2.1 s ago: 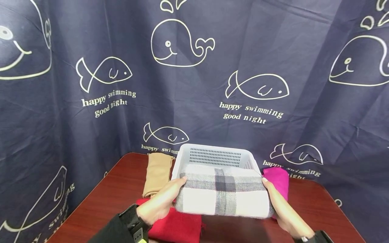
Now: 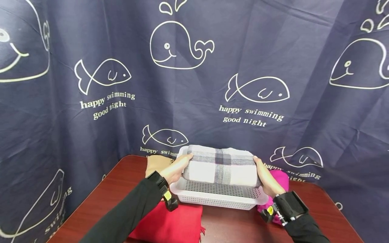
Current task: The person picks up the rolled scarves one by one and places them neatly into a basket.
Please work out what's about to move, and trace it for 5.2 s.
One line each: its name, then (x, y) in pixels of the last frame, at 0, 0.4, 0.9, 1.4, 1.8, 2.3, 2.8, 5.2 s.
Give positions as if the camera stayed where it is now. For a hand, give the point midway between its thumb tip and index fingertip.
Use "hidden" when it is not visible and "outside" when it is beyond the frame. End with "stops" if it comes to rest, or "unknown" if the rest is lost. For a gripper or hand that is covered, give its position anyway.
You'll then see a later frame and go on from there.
gray and white plaid scarf: (221, 166) (219, 165) (216, 163) (216, 163) (216, 161) (215, 162) (215, 165) (215, 171)
right hand: (250, 160) (246, 161) (242, 158) (241, 157) (240, 156) (238, 156) (239, 161) (237, 172)

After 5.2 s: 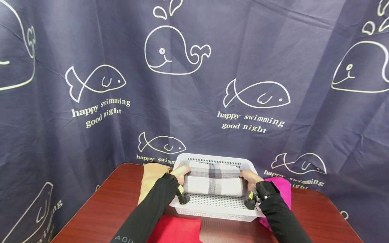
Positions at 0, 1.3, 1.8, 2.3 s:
left hand: (191, 173) (156, 176) (134, 191) (124, 210)
right hand: (237, 180) (249, 178) (251, 188) (239, 209)

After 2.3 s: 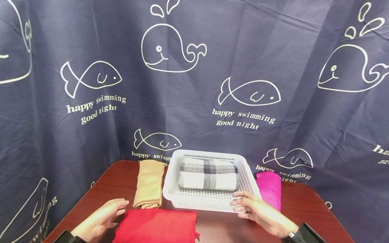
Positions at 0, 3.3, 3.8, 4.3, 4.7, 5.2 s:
red scarf: (156, 228) (165, 229) (176, 230) (190, 228) (201, 221) (210, 205)
right hand: (233, 200) (189, 237) (200, 237) (215, 232) (224, 218) (234, 199)

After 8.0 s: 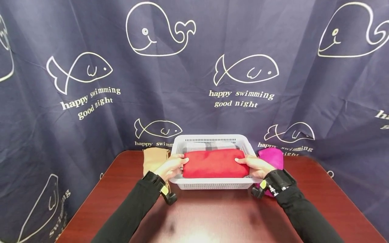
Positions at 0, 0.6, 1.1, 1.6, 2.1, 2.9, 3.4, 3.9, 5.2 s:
left hand: (188, 160) (188, 161) (188, 165) (188, 167) stops
right hand: (231, 161) (231, 163) (230, 165) (231, 166) (230, 167) (231, 167) (230, 168) stops

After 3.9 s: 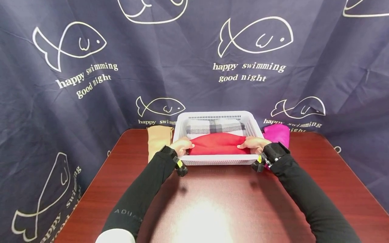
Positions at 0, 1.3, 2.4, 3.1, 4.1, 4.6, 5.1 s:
tan scarf: (159, 141) (159, 141) (159, 141) (159, 141) (162, 147) stops
left hand: (192, 147) (191, 148) (189, 145) (152, 129) (156, 146) (157, 149) (157, 151)
right hand: (234, 148) (235, 150) (242, 144) (264, 124) (256, 132) stops

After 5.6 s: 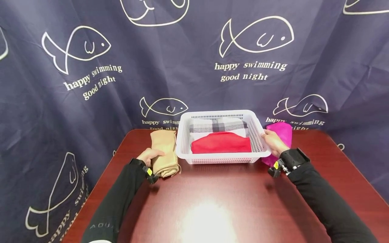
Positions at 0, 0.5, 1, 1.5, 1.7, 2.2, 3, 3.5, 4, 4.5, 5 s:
tan scarf: (164, 153) (163, 160) (160, 170) (157, 183) (157, 187) (159, 194) (173, 200) (190, 202) (204, 203) (214, 205) (216, 205)
left hand: (160, 156) (159, 164) (156, 175) (153, 187) (152, 191) (152, 201) (162, 208) (179, 207) (193, 206) (203, 205) (207, 205)

